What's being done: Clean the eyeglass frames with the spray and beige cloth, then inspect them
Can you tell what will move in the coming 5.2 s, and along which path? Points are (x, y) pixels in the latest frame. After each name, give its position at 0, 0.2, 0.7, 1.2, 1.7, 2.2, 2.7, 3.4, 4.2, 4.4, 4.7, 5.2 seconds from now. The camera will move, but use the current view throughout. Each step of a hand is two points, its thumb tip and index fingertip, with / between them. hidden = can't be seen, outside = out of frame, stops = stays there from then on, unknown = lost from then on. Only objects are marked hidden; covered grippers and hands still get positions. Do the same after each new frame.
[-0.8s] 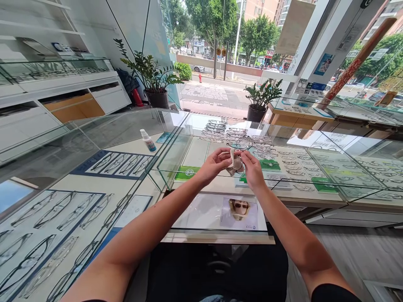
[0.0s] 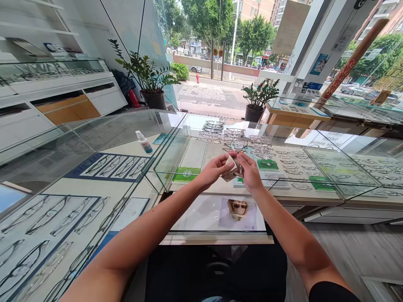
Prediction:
left hand: (235, 163)/(238, 160) (235, 163)/(240, 165) (233, 160)/(236, 165) (236, 165)/(238, 166) (235, 163)/(240, 164) (236, 167)/(236, 172) (241, 169)/(238, 168) (232, 158)/(231, 170) (240, 174)/(239, 174) (242, 174)/(238, 172) (241, 170)/(236, 170) (239, 168)/(237, 167)
right hand: (237, 155)/(230, 155) (237, 155)/(230, 156) (236, 154)/(232, 158) (237, 156)/(234, 158) (237, 155)/(238, 157) (237, 155)/(235, 158) (237, 155)/(236, 158) (235, 157)/(233, 159) (239, 154)/(237, 160) stops

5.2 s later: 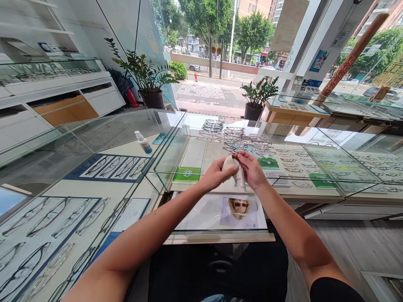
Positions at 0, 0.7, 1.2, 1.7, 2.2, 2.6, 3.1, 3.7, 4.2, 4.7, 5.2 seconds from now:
left hand: (240, 167)/(237, 166) (237, 168)/(235, 168) (240, 166)/(236, 168) (238, 163)/(233, 170) (234, 158)/(232, 168) (230, 155)/(234, 165) (236, 162)/(233, 169) stops
right hand: (238, 154)/(238, 156) (237, 154)/(237, 156) (237, 155)/(237, 156) (235, 157)/(235, 158) (229, 160)/(230, 154) (232, 158)/(231, 153) (231, 158)/(231, 155) (232, 156)/(231, 155) (233, 155)/(230, 154) (235, 155)/(229, 153) (237, 154)/(229, 154)

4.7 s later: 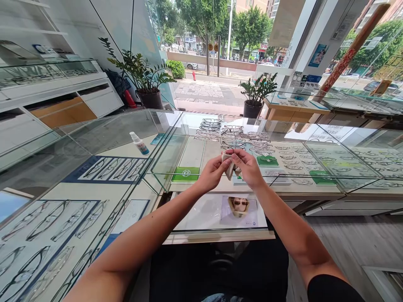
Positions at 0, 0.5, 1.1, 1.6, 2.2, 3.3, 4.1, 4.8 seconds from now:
beige cleaning cloth: (229, 166) (229, 165) (229, 165) (229, 166) (228, 169) (227, 170) (221, 157) (221, 156)
left hand: (232, 160)/(231, 167) (231, 160)/(231, 166) (231, 160)/(231, 166) (230, 157)/(229, 166) (232, 158)/(230, 166) (231, 156)/(228, 168) (220, 148)/(224, 157) (224, 154)/(227, 155)
right hand: (232, 154)/(226, 153) (233, 153)/(226, 153) (235, 152)/(226, 153) (244, 145)/(242, 158) (231, 155)/(229, 156) (231, 155)/(230, 155) (230, 160)/(230, 166) (230, 159)/(230, 164)

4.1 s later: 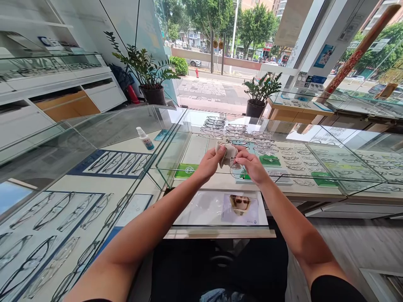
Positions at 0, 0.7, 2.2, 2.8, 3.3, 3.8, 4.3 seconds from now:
thin metal round eyeglasses: (235, 159) (236, 161) (231, 166) (232, 164) (230, 165) (228, 167) (233, 163)
left hand: (225, 146)/(229, 155) (229, 151)/(232, 153) (228, 148)/(226, 157) (234, 159)/(232, 152) (235, 158)/(231, 154) (230, 148)/(227, 158) (228, 151)/(228, 158)
right hand: (235, 158)/(234, 164) (235, 157)/(234, 162) (228, 164)/(228, 168) (232, 160)/(230, 161) (229, 162)/(226, 165) (225, 164)/(222, 168) (233, 160)/(232, 163)

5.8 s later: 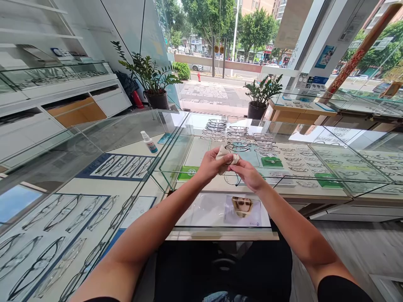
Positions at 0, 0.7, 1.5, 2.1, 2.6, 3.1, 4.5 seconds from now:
thin metal round eyeglasses: (231, 169) (232, 166) (237, 161) (239, 160) (239, 151) (255, 144) (226, 111)
beige cleaning cloth: (226, 156) (228, 155) (214, 152) (200, 154) (230, 162) hidden (185, 160)
left hand: (236, 156)/(229, 158) (236, 161)/(232, 156) (206, 133)/(207, 147) (198, 137)/(197, 142) (226, 146)/(225, 148) unknown
right hand: (229, 165)/(228, 169) (231, 163)/(230, 166) (236, 155)/(235, 162) (238, 154)/(238, 159) (237, 159)/(234, 160) (246, 152)/(244, 155) (240, 122)/(240, 135)

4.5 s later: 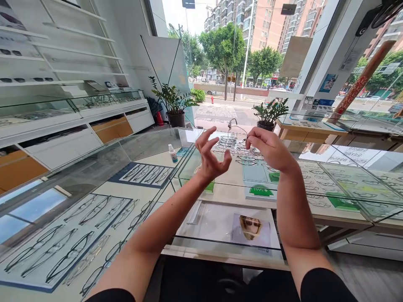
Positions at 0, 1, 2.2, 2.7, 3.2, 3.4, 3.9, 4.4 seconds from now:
thin metal round eyeglasses: (238, 130) (248, 154) (242, 134) (246, 128) (244, 129) (243, 129) (244, 128) (248, 127)
left hand: (228, 150)/(219, 133) (245, 164)/(249, 145) (236, 149)/(227, 118) (235, 140)/(225, 113) (237, 141)/(227, 116) (238, 141)/(228, 116) (235, 139)/(224, 117) (233, 139)/(224, 117)
right hand: (248, 138)/(249, 148) (259, 151)/(260, 164) (259, 149)/(267, 123) (264, 144)/(271, 121) (263, 141)/(266, 121) (263, 141)/(266, 119) (263, 141)/(268, 121) (263, 140)/(271, 118)

